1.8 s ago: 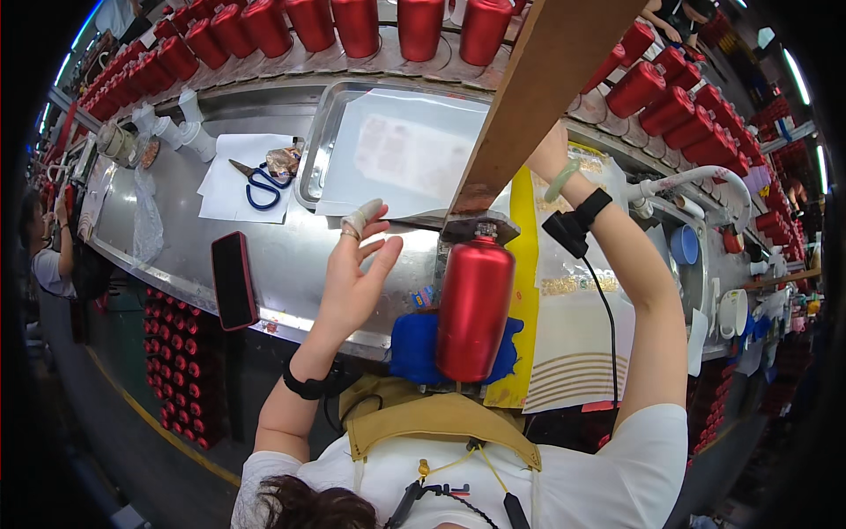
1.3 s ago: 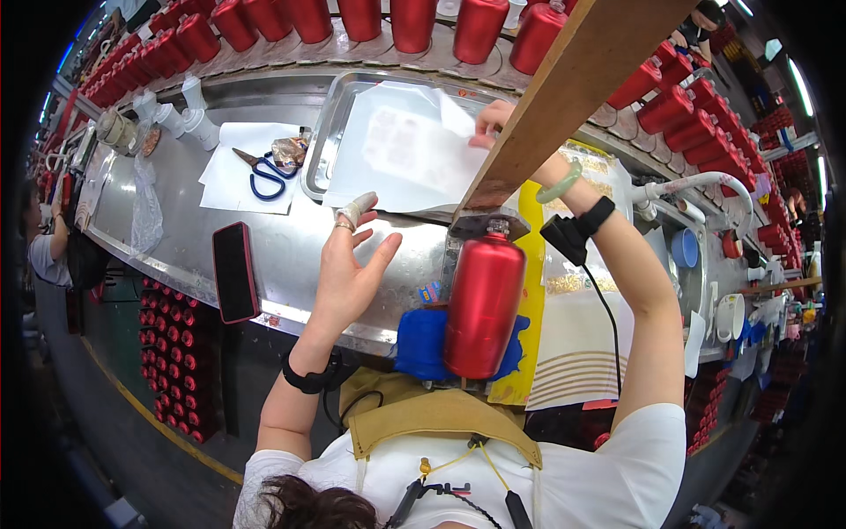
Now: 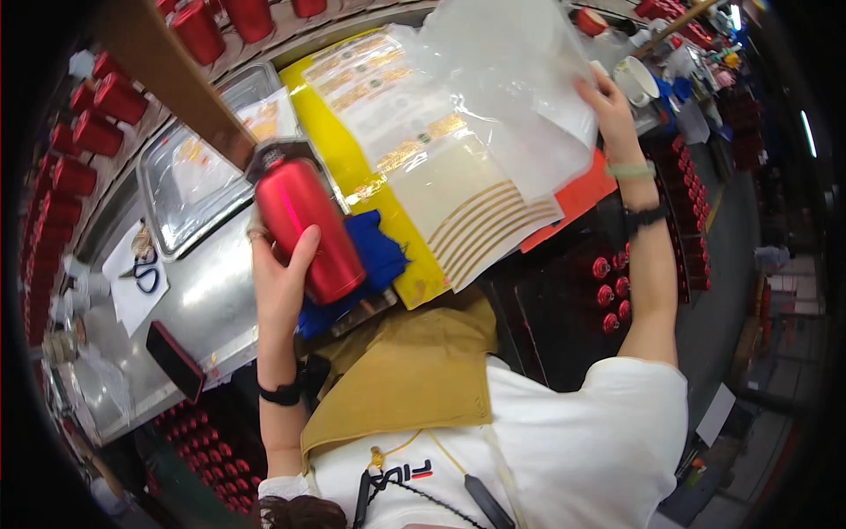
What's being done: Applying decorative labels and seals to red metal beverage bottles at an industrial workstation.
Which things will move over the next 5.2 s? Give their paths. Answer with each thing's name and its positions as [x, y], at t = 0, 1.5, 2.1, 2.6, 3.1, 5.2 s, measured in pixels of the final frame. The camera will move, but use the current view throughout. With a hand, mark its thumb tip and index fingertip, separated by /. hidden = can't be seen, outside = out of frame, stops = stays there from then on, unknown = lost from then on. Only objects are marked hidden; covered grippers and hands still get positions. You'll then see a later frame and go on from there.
left hand: [311, 229]/[277, 201] [337, 237]/[259, 205] [255, 339]/[232, 321] [245, 372]/[238, 372] [220, 362]/[221, 370] [289, 390]/[286, 387]
right hand: [576, 83]/[570, 65] [585, 191]/[599, 182] [314, 102]/[299, 110] [435, 47]/[416, 38] [446, 30]/[429, 19] [346, 294]/[318, 254]

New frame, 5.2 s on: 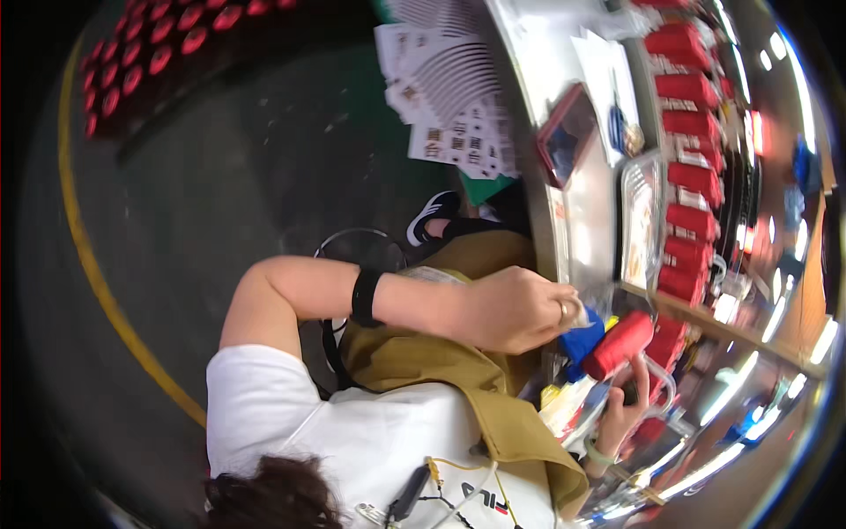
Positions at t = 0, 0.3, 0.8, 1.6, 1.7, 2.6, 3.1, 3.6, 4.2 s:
white paper strip: [582, 315] [652, 419] [613, 398] hidden hidden hidden hidden hidden hidden
gold Chinese character decal: hidden hidden hidden hidden hidden hidden [648, 362] [617, 332] [617, 329]
left hand: [545, 324]/[544, 317] [597, 458]/[655, 401] [646, 297]/[657, 279] [630, 283]/[641, 266] [629, 287]/[640, 270] [584, 367]/[632, 315] [589, 370]/[633, 308] [616, 348]/[622, 296] [618, 343]/[620, 294]
right hand: [619, 384]/[634, 367] [647, 442]/[648, 436] [611, 414]/[613, 409] [637, 280]/[638, 271] [626, 253]/[625, 247] [655, 276]/[654, 270] [651, 362]/[662, 350] [642, 318]/[643, 310] [638, 315]/[631, 310]

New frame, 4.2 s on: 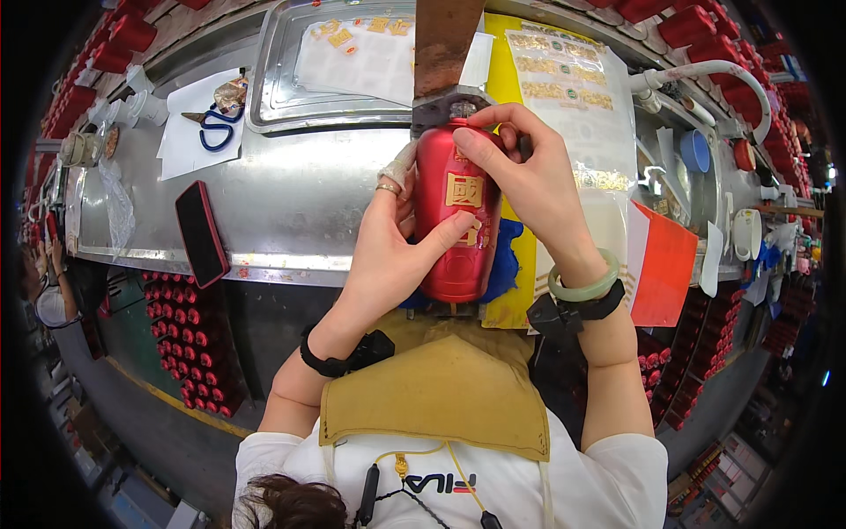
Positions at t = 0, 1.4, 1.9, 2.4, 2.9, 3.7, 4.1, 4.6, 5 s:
dark green squeegee card: hidden [531, 215] [538, 197] [536, 184] [535, 174] [535, 171] [536, 174] [545, 94] [461, 108]
left hand: [471, 220]/[424, 148] [452, 187]/[425, 140] [453, 186]/[424, 138] [463, 187]/[426, 135] [456, 151]/[444, 123] [435, 142]/[451, 121] [464, 146]/[447, 124] [480, 161]/[441, 123] [475, 170]/[440, 120]
right hand: [459, 141]/[471, 129] [480, 186]/[493, 133] [478, 169]/[488, 131] [478, 148]/[484, 135] [475, 160]/[485, 141] [467, 162]/[486, 142] [483, 156]/[486, 141] [542, 94]/[531, 66] [483, 112]/[466, 91]

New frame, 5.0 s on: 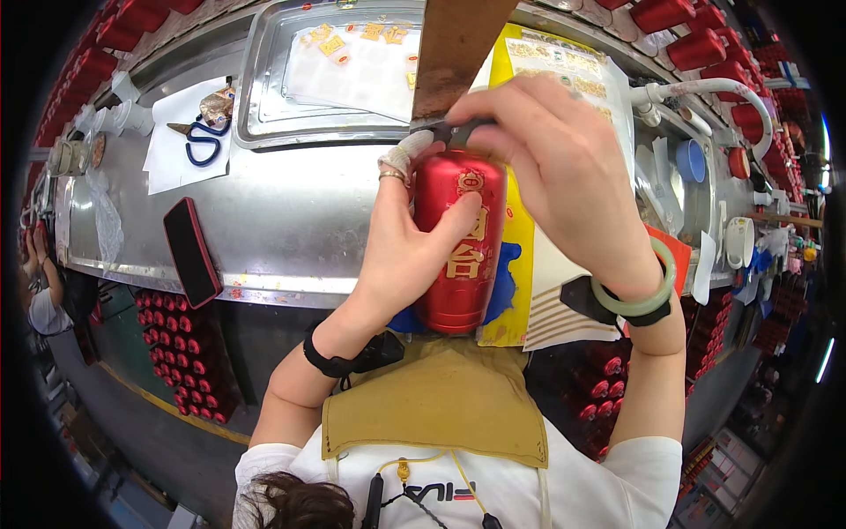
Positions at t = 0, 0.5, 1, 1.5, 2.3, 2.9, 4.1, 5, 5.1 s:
dark green squeegee card: [465, 135] [513, 170] [498, 147] [514, 193] [515, 183] [471, 260] [584, 206] [597, 255] [598, 263]
left hand: [476, 198]/[439, 140] [477, 222]/[425, 150] [484, 267]/[425, 166] [472, 252]/[429, 165] [471, 256]/[425, 167] [402, 213]/[424, 176] [462, 277]/[482, 184] [430, 328]/[421, 283] [433, 338]/[412, 279]
right hand: [488, 140]/[471, 118] [464, 193]/[488, 144] [523, 162]/[484, 123] [465, 214]/[492, 148] [480, 200]/[505, 136] [490, 311]/[471, 295] [553, 196]/[566, 190] [629, 168]/[639, 171] [637, 163]/[647, 168]

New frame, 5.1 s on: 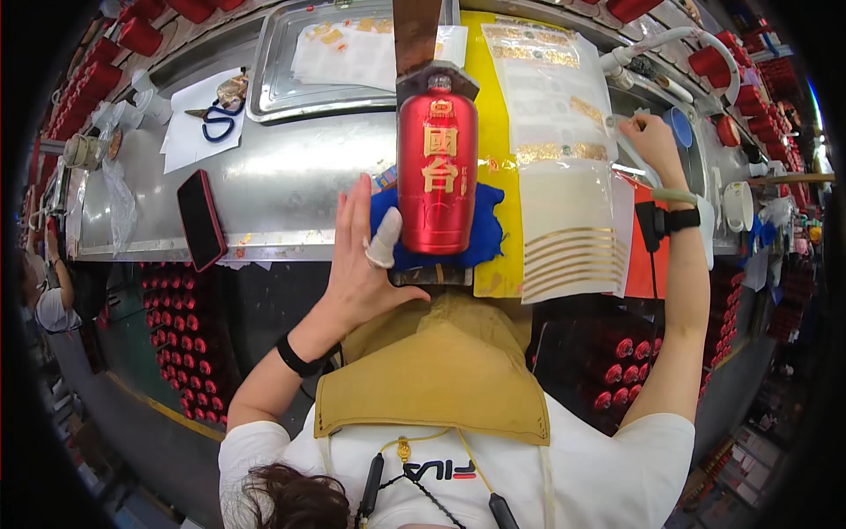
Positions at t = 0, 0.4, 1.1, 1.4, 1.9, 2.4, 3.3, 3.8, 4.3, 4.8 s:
gold Chinese character decal: [440, 144] [440, 144] [440, 144] [440, 144] [440, 144] [440, 144] [440, 144] [440, 144] [443, 142] [417, 140]
gold band decal with green seal: [591, 112] [455, 192] [443, 210] [444, 208] [445, 209] [443, 209] [443, 216] [443, 212] [446, 212] [418, 210]
dark green squeegee card: [569, 167] [574, 180] [517, 215] [516, 213] [517, 214] [516, 214] [517, 218] [532, 192] [502, 229] [498, 219]
left hand: [428, 291]/[398, 202] [423, 189]/[455, 126] [405, 204]/[400, 173] [404, 201]/[398, 176] unknown
right hand: [616, 124]/[629, 130] [506, 181]/[518, 183] [476, 214]/[483, 213] [478, 207]/[484, 208] [476, 208]/[482, 207] [475, 206]/[482, 206] [475, 212]/[481, 212] [530, 184]/[534, 156] [457, 249]/[496, 166] [451, 246]/[487, 155]

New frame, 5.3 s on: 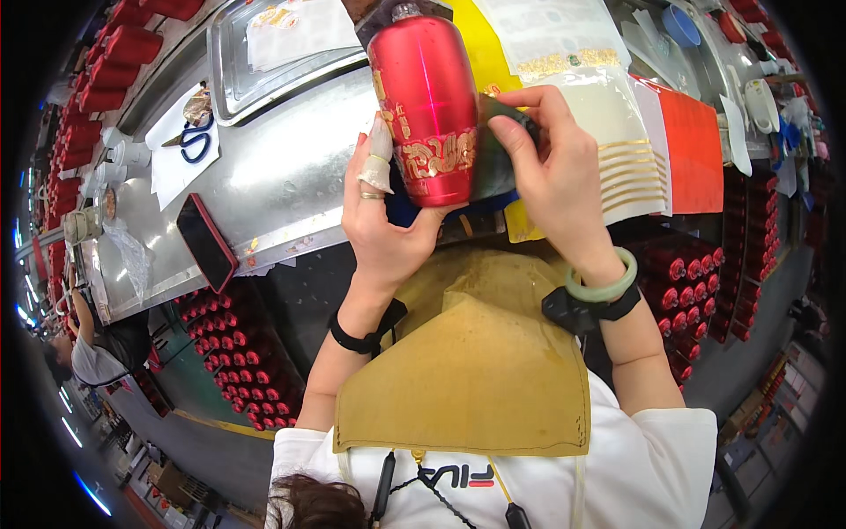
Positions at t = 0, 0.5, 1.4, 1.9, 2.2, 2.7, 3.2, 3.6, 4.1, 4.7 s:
gold Chinese character decal: [382, 91] [400, 87] [430, 80] hidden hidden hidden hidden [458, 70] [434, 70] [429, 74]
gold band decal with green seal: [412, 161] [431, 155] [448, 164] [426, 154] [461, 149] [469, 151] [457, 150] [469, 151] [454, 151] [452, 155]
dark green squeegee card: [502, 143] [535, 94] [483, 116] [448, 133] [471, 105] [513, 58] [423, 107] [477, 113] [539, 125] [583, 119]
left hand: [442, 184]/[385, 120] [484, 202]/[486, 143] [444, 186]/[371, 115] [444, 184]/[393, 114] [439, 178]/[377, 112] [449, 188]/[435, 134] [468, 187]/[386, 133] [445, 185]/[388, 126] [436, 193]/[426, 166] [451, 177]/[458, 143]
right hand: [500, 126]/[510, 108] [546, 85]/[548, 45] [466, 182]/[437, 176] [489, 151]/[462, 148] [485, 179]/[458, 179] [513, 72]/[504, 48] [458, 153]/[435, 139] [463, 186]/[434, 183] [529, 135]/[544, 101] [591, 104]/[591, 80]

